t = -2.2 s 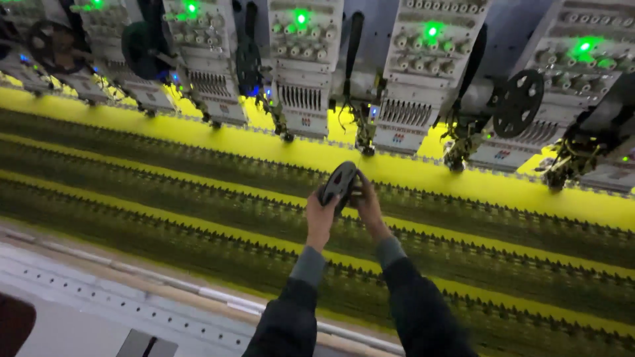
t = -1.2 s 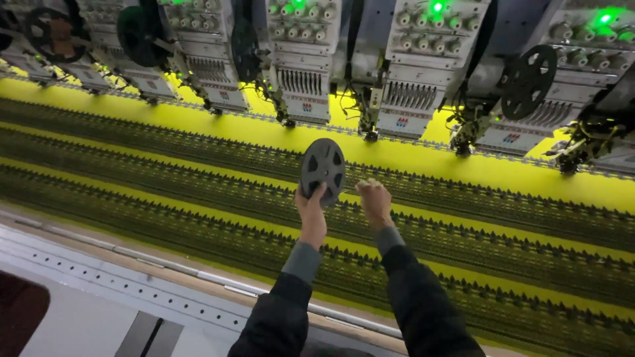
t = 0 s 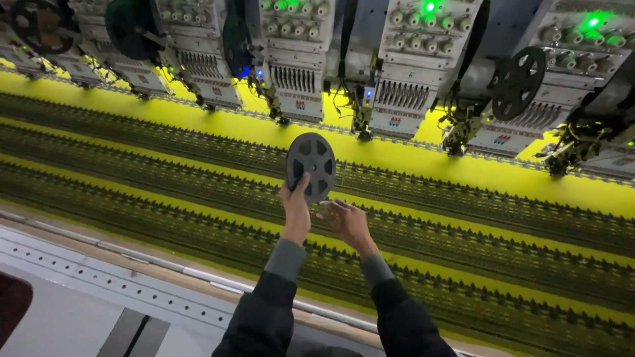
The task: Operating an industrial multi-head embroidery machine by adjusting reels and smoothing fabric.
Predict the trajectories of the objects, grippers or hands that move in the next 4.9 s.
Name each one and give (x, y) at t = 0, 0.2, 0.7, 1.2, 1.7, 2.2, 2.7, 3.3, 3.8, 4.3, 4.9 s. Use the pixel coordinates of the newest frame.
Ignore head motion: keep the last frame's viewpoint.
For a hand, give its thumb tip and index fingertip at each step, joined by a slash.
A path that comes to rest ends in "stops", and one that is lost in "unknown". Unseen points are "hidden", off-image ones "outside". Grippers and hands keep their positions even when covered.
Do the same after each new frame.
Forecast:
dark spoked sequin reel: (311, 169) (317, 169) (314, 168) (322, 173) (315, 176) (325, 173) (331, 161) (334, 125) (351, 79) (355, 73) (365, 75)
left hand: (312, 168)/(296, 170) (318, 171)/(302, 171) (317, 178)/(318, 173) (320, 185)/(319, 171) (308, 177)/(296, 183) (341, 186)/(321, 165) (330, 166)/(318, 158) (334, 121)/(332, 131) (354, 69)/(347, 79) (361, 58)/(353, 78) (354, 68)/(355, 63)
right hand: (321, 211)/(321, 206) (327, 212)/(324, 212) (342, 205)/(338, 190) (331, 221)/(329, 180) (333, 213)/(346, 177) (336, 202)/(336, 181) (326, 195)/(334, 169) (366, 125)/(369, 103) (366, 78)/(367, 72) (361, 78)/(365, 76) (374, 93)/(375, 55)

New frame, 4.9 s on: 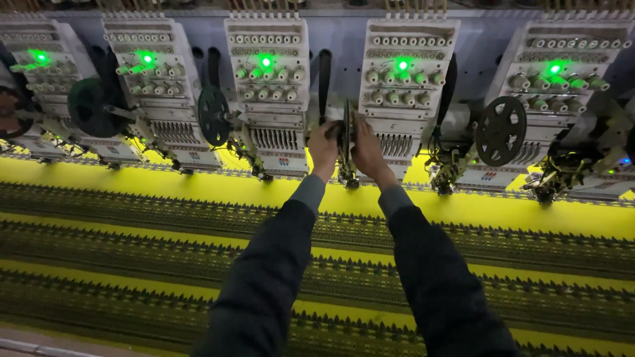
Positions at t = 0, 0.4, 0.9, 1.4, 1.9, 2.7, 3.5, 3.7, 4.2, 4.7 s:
dark spoked sequin reel: (501, 130) (501, 130) (501, 130) (501, 130) (501, 130) (501, 130) (501, 130) (487, 132) (497, 136) (492, 135)
left hand: (334, 125)/(335, 119) (338, 135)/(330, 121) (334, 247)/(333, 230) (358, 327)/(364, 315) (383, 304)/(384, 269) (397, 294)/(408, 263) (451, 149)/(454, 138) (449, 137)/(449, 132) (463, 138)/(464, 129) (463, 137)/(466, 126)
right hand: (357, 146)/(354, 111) (355, 197)/(349, 159) (364, 304)/(361, 286) (364, 333)/(364, 304) (379, 316)/(387, 281) (394, 305)/(412, 263) (476, 192)/(485, 159) (466, 170)/(480, 147) (490, 160)/(496, 149) (490, 159)/(489, 159)

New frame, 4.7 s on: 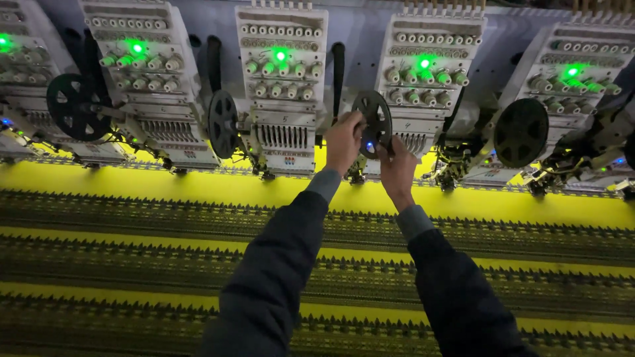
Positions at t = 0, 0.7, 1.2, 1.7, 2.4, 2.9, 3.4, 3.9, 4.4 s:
dark spoked sequin reel: (371, 124) (349, 129) (329, 154) (341, 136) (356, 128) (363, 123) (225, 117) stops
left hand: (361, 124)/(363, 113) (336, 130)/(348, 133) (314, 167)/(311, 158) (336, 130)/(335, 134) (359, 117)/(348, 114) (349, 119)/(348, 120) (353, 150)/(350, 153) (415, 244)/(430, 219) (430, 178)/(425, 171)
right hand: (382, 147)/(381, 146) (348, 161)/(350, 154) (342, 196)/(330, 181) (359, 131)/(359, 119) (358, 139)/(359, 110) (374, 201)/(369, 186) (387, 225)/(380, 210) (419, 264)/(434, 230) (436, 203)/(445, 180)

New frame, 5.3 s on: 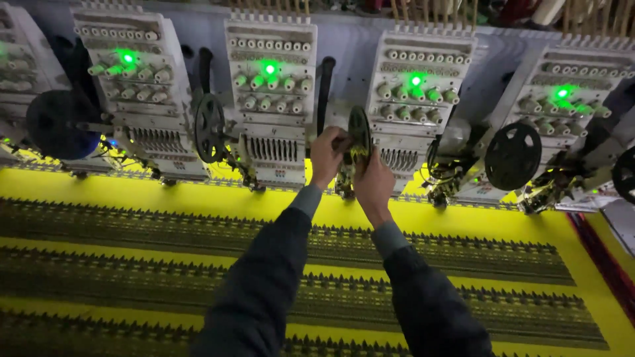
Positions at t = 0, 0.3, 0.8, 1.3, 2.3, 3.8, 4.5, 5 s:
dark spoked sequin reel: (359, 136) (342, 139) (320, 154) (314, 161) (345, 142) (350, 131) stops
dark spoked sequin reel: (513, 156) (513, 156) (513, 156) (513, 156) (513, 156) (513, 156) (504, 143) (499, 144)
left hand: (349, 136)/(349, 136) (344, 135)/(340, 134) (316, 156)/(310, 152) (308, 161)/(307, 157) (350, 135)/(332, 136) (379, 168)/(382, 160) (477, 152)/(478, 134) (471, 145)/(473, 140)
right hand: (362, 160)/(373, 146) (349, 168)/(354, 149) (346, 197)/(339, 178) (362, 149)/(361, 142) (353, 159)/(352, 139) (458, 244)/(452, 227) (491, 164)/(504, 157) (490, 164)/(492, 165)

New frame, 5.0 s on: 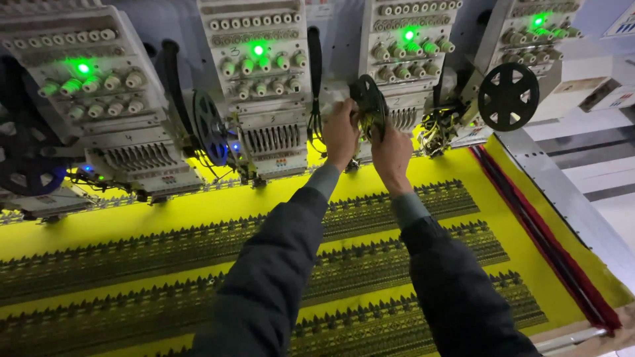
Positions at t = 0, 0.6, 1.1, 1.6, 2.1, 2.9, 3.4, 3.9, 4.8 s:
dark spoked sequin reel: (370, 107) (337, 116) (329, 123) (328, 124) (332, 120) (342, 116) (351, 102) (360, 101) (379, 106)
left hand: (356, 111)/(356, 105) (327, 127)/(326, 125) (318, 136)/(315, 128) (317, 133)/(314, 127) (321, 131)/(322, 123) (330, 134)/(332, 120) (356, 109)/(350, 122) (352, 98)/(348, 95) (370, 115)/(369, 101)
right hand: (375, 128)/(379, 128) (348, 160)/(332, 132) (370, 132)/(361, 122) (365, 119)/(364, 109) (365, 111)/(365, 107) (363, 109)/(364, 102) (360, 112)/(361, 105) (359, 120)/(361, 106) (380, 124)/(390, 103)

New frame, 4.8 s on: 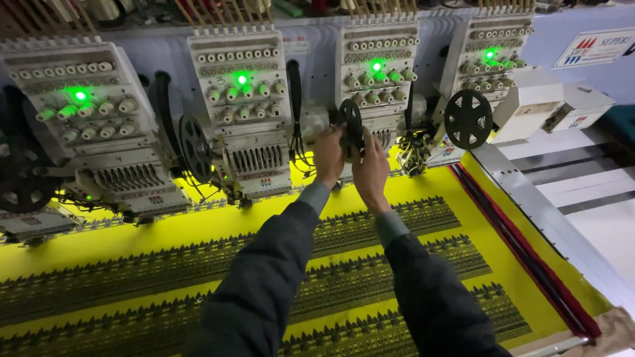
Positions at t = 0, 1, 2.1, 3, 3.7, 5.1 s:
dark spoked sequin reel: (350, 129) (342, 144) stops
left hand: (346, 139)/(346, 126) (335, 326)/(339, 299) outside outside outside (288, 324)/(289, 291)
right hand: (354, 146)/(362, 127) (332, 316)/(335, 294) outside outside outside (292, 321)/(291, 286)

